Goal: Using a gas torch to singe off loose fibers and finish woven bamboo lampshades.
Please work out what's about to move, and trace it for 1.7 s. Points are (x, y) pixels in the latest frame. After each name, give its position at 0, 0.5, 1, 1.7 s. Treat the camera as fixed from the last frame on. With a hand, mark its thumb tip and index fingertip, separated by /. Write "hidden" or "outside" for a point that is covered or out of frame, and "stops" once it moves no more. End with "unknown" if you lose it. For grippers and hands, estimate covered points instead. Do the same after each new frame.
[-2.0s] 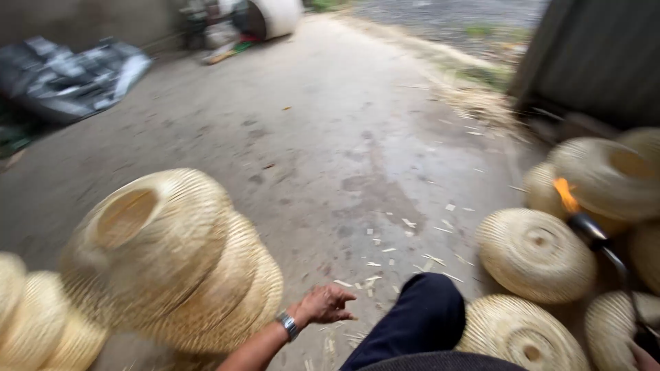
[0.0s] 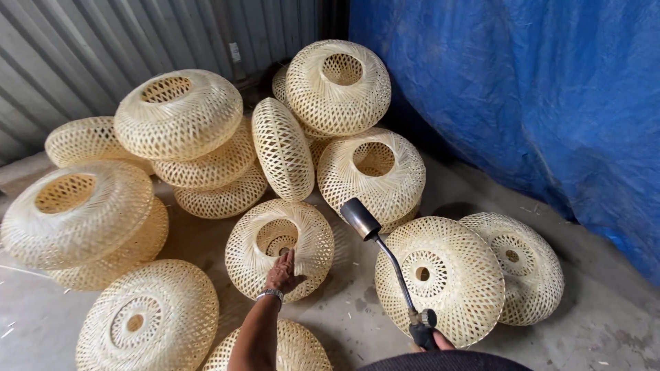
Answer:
gas torch with green hose: (397, 273) (393, 275) (386, 277) (370, 271)
woven bamboo lampshade: (279, 249) (280, 263) (292, 281) outside
left hand: (308, 278)/(291, 247) (306, 301)/(293, 270) (315, 284)/(306, 274) outside/(140, 370)

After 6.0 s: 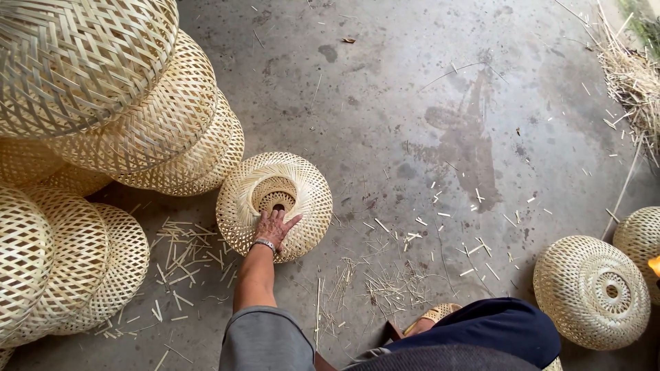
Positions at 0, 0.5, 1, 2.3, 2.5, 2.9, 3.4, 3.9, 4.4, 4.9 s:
woven bamboo lampshade: (274, 206) (277, 205) (298, 204) (491, 345) (482, 347) stops
woven bamboo lampshade: (591, 293) (591, 293) (591, 293) (591, 293) (591, 293) (591, 293) (602, 270) (584, 267) (657, 273) (599, 357)
left hand: (279, 254)/(302, 214) (281, 246)/(303, 211) (309, 248)/(329, 210) outside outside (593, 301)/(617, 285) (565, 293)/(604, 274) (549, 288)/(593, 274) (640, 263)/(653, 229) (587, 280)/(591, 300)

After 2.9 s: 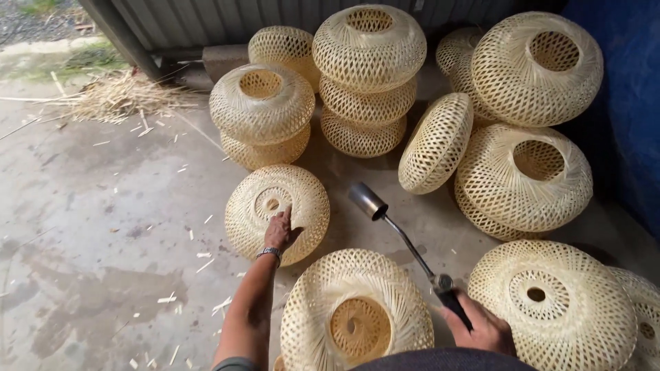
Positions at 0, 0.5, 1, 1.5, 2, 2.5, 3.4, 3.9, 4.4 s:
gas torch with green hose: (418, 256) (433, 263) (424, 266) (443, 271) (469, 278) (483, 362) (408, 358) outside outside
woven bamboo lampshade: (276, 213) (272, 214) (268, 229) (239, 231) (313, 336) outside (351, 370) (336, 369) outside
left hand: (302, 228)/(289, 204) (295, 247)/(282, 205) (291, 258)/(279, 216) (229, 241)/(204, 206) (227, 323)/(263, 301) outside outside/(284, 359) outside/(258, 353) outside/(261, 352)
right hand: (446, 311)/(453, 290) (460, 328)/(469, 294) (451, 325)/(461, 300) (463, 326)/(473, 309) (480, 334)/(471, 343) outside outside outside outside

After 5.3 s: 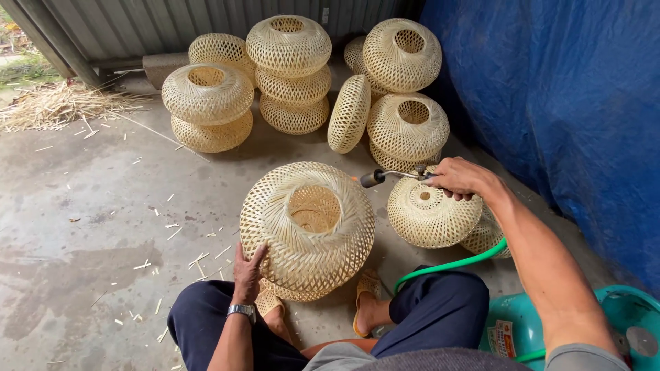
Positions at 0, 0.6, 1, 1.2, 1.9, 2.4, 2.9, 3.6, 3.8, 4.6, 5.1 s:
gas torch with green hose: (408, 175) (422, 189) (405, 175) (379, 167) (357, 146) (332, 152) (344, 150) (283, 159) (304, 156) (307, 232) (328, 277)
woven bamboo lampshade: (307, 227) (312, 230) (313, 232) (314, 232) (318, 230) (320, 231) (320, 229) (319, 226) (316, 229) (323, 222) (323, 222)
left hand: (263, 246)/(244, 237) (256, 243)/(237, 241) (248, 245)/(236, 247) (249, 247)/(237, 249) (248, 249)/(240, 250) (248, 249)/(242, 250) (246, 249)/(246, 247) (248, 247)/(241, 247) (269, 251)/(243, 246) (215, 262)/(199, 255) (204, 266)/(193, 259)
right hand: (425, 181)/(441, 193) (444, 195)/(457, 209) (425, 181)/(434, 193) (406, 170)/(424, 181) (372, 146)/(394, 151) (351, 148)/(375, 150) (360, 154)/(387, 152) (298, 160)/(319, 158) (318, 159)/(336, 157) (339, 244)/(353, 239) (363, 300)/(381, 288)

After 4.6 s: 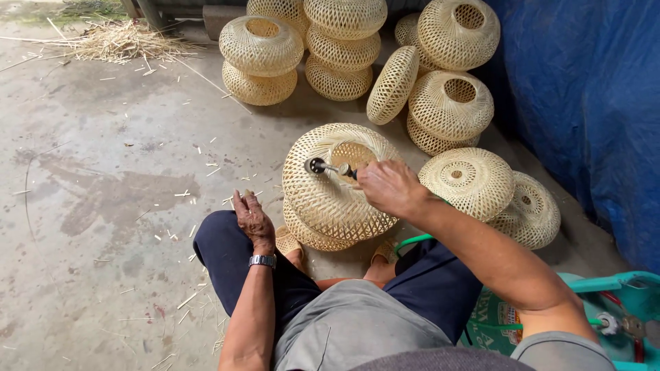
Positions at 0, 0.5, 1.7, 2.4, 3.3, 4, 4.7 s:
gas torch with green hose: (335, 169) (349, 205) (415, 231) (419, 208) (464, 217) (474, 213) (465, 172)
left hand: (250, 195)/(236, 189) (240, 198)/(230, 193) (241, 197)/(233, 191) (258, 195)/(247, 186) (285, 187)/(275, 173) (331, 196)/(316, 173) (355, 227)/(348, 179)
right hand: (362, 182)/(374, 182) (377, 226)/(394, 221) (444, 255)/(461, 252) (446, 238)/(455, 228) (490, 241)/(494, 257) (492, 232)/(499, 251) (480, 184)/(487, 201)

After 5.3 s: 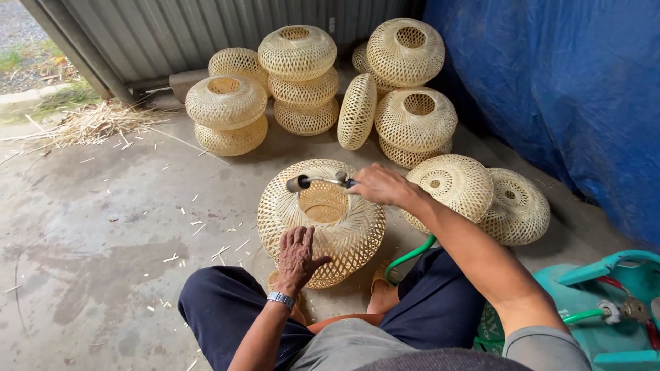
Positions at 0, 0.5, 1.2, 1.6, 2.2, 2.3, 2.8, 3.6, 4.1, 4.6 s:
gas torch with green hose: (328, 181) (358, 199) (353, 211) (340, 199) (357, 201) (362, 196) (354, 177) (361, 188) (370, 185) (378, 187)
woven bamboo lampshade: (321, 222) (318, 215) (324, 216) (324, 215) (315, 209) (307, 196) (294, 151) (312, 136) (347, 150) (366, 176)
left hand: (331, 259)/(311, 226) (326, 256)/(311, 232) (333, 260)/(306, 226) (335, 258)/(310, 223) (353, 239)/(354, 224) (351, 235)/(349, 227) (314, 213)/(315, 205) (308, 204)/(309, 201) (319, 212)/(320, 207) (317, 216)/(316, 214)
right hand: (350, 191)/(365, 189) (382, 220)/(392, 211) (372, 207)/(386, 208) (359, 220)/(360, 219) (384, 240)/(376, 213) (388, 229)/(380, 202) (382, 198)/(382, 195) (385, 198)/(382, 192) (400, 210)/(389, 195) (404, 211)/(395, 191)

